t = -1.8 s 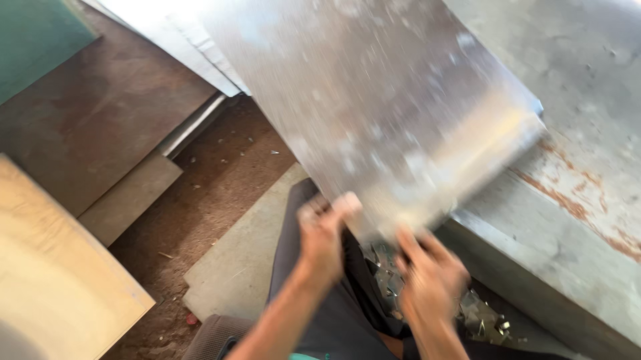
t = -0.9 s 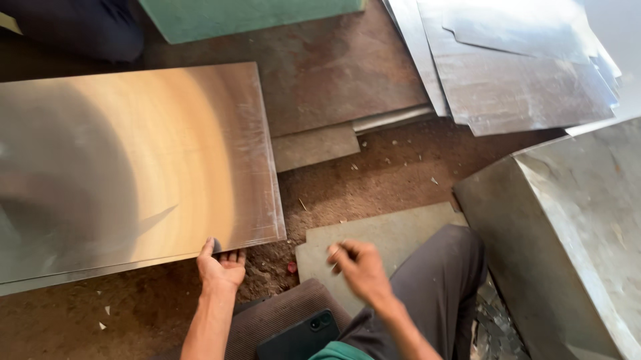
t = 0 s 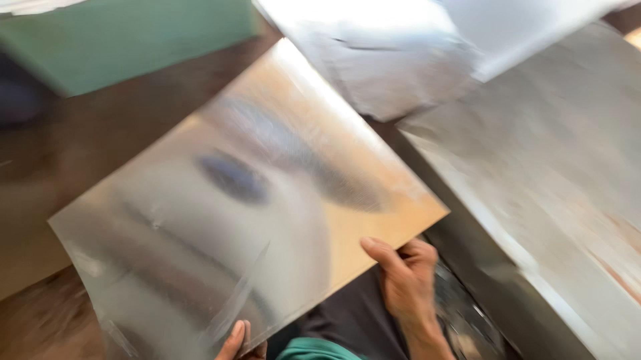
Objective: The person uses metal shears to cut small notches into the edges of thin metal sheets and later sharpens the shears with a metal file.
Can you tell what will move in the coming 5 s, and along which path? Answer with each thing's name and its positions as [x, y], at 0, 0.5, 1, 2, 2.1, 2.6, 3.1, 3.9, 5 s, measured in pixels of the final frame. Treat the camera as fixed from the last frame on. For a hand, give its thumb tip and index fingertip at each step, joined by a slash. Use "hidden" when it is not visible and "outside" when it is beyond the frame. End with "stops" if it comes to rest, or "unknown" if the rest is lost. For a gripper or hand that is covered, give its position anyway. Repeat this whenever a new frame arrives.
shiny metal sheet with a pointed streak: [240, 210] [539, 292] outside outside outside outside outside outside [634, 321]
left hand: [240, 310]/[235, 301] [477, 351]/[443, 313] [604, 343]/[592, 353] [480, 325]/[478, 333] [481, 354]/outside outside outside [507, 328]/[507, 329] [497, 323]/[495, 322]
right hand: [372, 245]/[370, 242] outside outside outside outside outside outside outside outside

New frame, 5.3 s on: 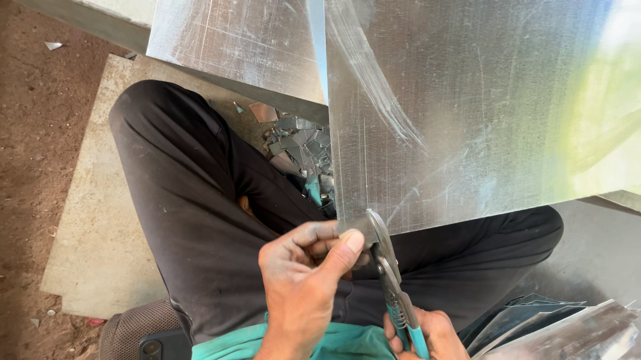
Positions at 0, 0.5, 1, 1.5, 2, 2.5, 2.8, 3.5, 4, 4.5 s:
shiny metal sheet with a pointed streak: [486, 90] [429, 80] [314, 104] [318, 113] [291, 96] [274, 73] [423, 79] [461, 88] [466, 90] [327, 58]
metal shears with teal handles: [391, 280] [408, 291] [427, 280] [443, 275] [448, 271] [442, 289] [409, 275] [359, 253] [366, 261] [437, 292]
left hand: [353, 235]/[352, 225] [351, 195]/[350, 240] [455, 223]/[448, 214] [461, 222]/[455, 211] [462, 208]/[448, 196] [159, 218]/[191, 183] [210, 220]/[227, 221] [324, 212]/[325, 205] [331, 174]/[324, 190] [416, 214]/[402, 245]
right hand: [397, 340]/[390, 334] [443, 359]/[427, 342] [416, 357]/[401, 300] [431, 340]/[411, 300] [458, 314]/[464, 295] [420, 334]/[415, 319] [402, 328]/[396, 315] [376, 341]/[342, 286] [372, 327]/[367, 320] [410, 348]/[394, 326]

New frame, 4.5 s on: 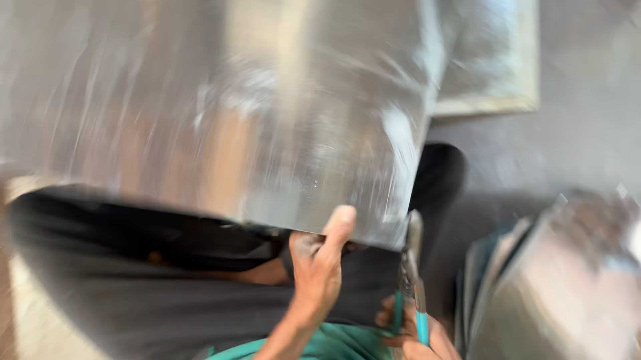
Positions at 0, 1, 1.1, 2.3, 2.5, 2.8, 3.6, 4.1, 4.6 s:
shiny metal sheet with a pointed streak: [220, 100] [293, 118] [289, 117] [308, 59] [283, 72] [248, 88] [217, 92] [161, 88] [233, 111]
metal shears with teal handles: [411, 275] [408, 273] [418, 274] [389, 270] [367, 279] [313, 268] [297, 263] [378, 271] [363, 264]
left hand: [330, 210]/[330, 241] [414, 226]/[409, 217] [412, 216]/[398, 206] [289, 191]/[312, 193] [208, 240]/[217, 229] [188, 252]/[197, 238] [163, 206]/[174, 219] [251, 203]/[257, 237] [352, 203]/[353, 196]
right hand: [392, 336]/[379, 319] [399, 330]/[396, 318] [436, 319]/[445, 294] [386, 324]/[382, 318] [364, 317]/[358, 310] [318, 310]/[310, 302] [313, 327]/[306, 322] [382, 339]/[362, 302] [348, 332]/[343, 280]

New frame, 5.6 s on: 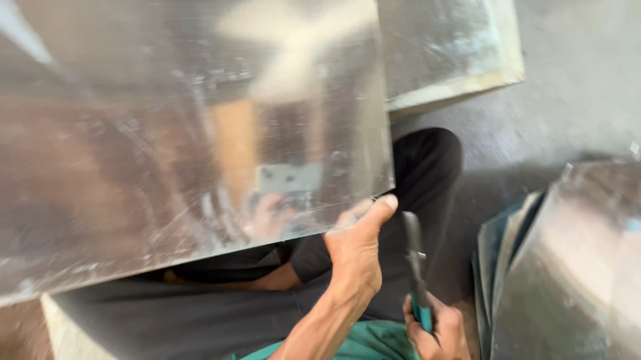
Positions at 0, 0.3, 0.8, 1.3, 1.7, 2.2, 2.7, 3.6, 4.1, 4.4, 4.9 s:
shiny metal sheet with a pointed streak: [190, 115] [161, 119] [285, 78] [282, 93] [286, 101] [287, 87] [227, 133] [226, 130] [118, 86] [0, 63] [223, 130]
metal shears with teal handles: [417, 272] [395, 250] [341, 266] [311, 258] [318, 261] [318, 263] [387, 284] [385, 253] [370, 282] [304, 264] [349, 294]
left hand: [382, 199]/[374, 192] [221, 249]/[232, 237] [216, 231]/[232, 233] [212, 243]/[219, 235] [213, 241]/[222, 236] [174, 177]/[202, 220] [352, 224]/[352, 218] [365, 212]/[361, 205] [374, 207]/[361, 198] [155, 232]/[172, 216] [142, 245]/[143, 228]
right hand: [406, 309]/[408, 300] [398, 305]/[399, 302] [352, 327]/[344, 313] [318, 343]/[291, 284] [314, 324]/[309, 316] [335, 315]/[334, 297] outside/[360, 307] [384, 309]/[384, 295] [377, 311]/[383, 286] [317, 284]/[320, 251] [410, 278]/[400, 294]

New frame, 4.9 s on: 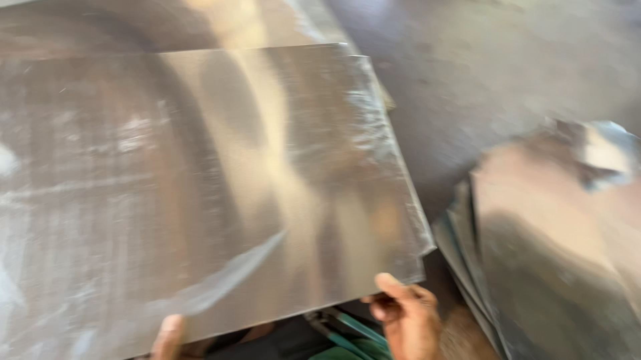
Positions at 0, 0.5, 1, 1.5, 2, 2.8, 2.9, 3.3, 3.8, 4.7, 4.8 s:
shiny metal sheet with a pointed streak: [205, 195] [475, 188] [572, 242] [477, 184] stops
shiny metal sheet with curved smears: [160, 25] [160, 25] [160, 25] [160, 25] [205, 97] [206, 93] [209, 97] [220, 108] [227, 127] [142, 187] [149, 198]
metal shears with teal handles: [335, 328] [335, 328] [335, 328] [335, 328] [335, 328] [400, 265] [368, 272] [332, 277] [303, 280] [354, 252] [360, 247]
left hand: [160, 298]/[158, 286] [449, 229]/[448, 241] [500, 254]/[501, 257] [246, 278]/[256, 277] [17, 289]/[35, 290] [152, 301]/[172, 284] [158, 299]/[176, 282] [178, 285]/[187, 276] [186, 283]/[195, 274] [217, 234]/[233, 254] [261, 222]/[265, 220]
right hand: [389, 277]/[385, 292] outside [531, 339]/[525, 336] [412, 312]/[406, 305] [351, 330]/[370, 290] [382, 286]/[381, 285] [373, 295]/[372, 294] [351, 299]/[345, 304] [325, 316]/[319, 307] [383, 316]/[361, 287] [372, 303]/[360, 271]

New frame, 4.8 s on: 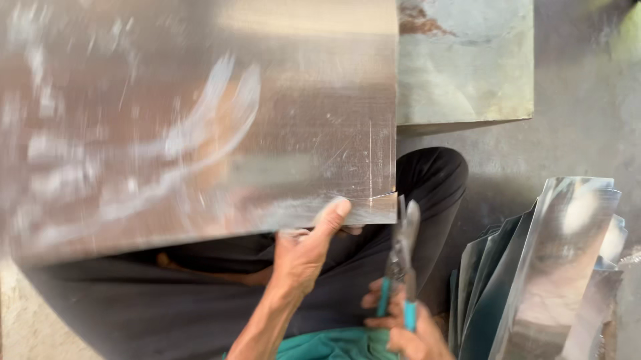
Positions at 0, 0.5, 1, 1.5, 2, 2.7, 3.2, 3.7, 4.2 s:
shiny metal sheet with curved smears: [195, 115] [203, 143] [208, 147] [145, 125] [251, 82] [374, 64] [375, 76] [310, 80] [214, 111]
metal shears with teal handles: [403, 262] [386, 234] [381, 233] [404, 243] [371, 263] [287, 256] [299, 253] [326, 271] [387, 281]
left hand: [335, 205]/[336, 204] [368, 185]/[363, 177] [360, 186]/[356, 174] [369, 192]/[363, 189] [26, 261]/[67, 239] [203, 222]/[213, 216] [201, 223]/[211, 217] [202, 192]/[220, 231] [393, 218]/[387, 211]
right hand: [397, 323]/[383, 281] [383, 292]/[365, 247] [375, 280]/[370, 268] [395, 288]/[391, 273] [375, 316]/[364, 306] [310, 329]/[276, 282] [318, 310]/[306, 304] [358, 325]/[339, 310] [377, 349]/[361, 291]

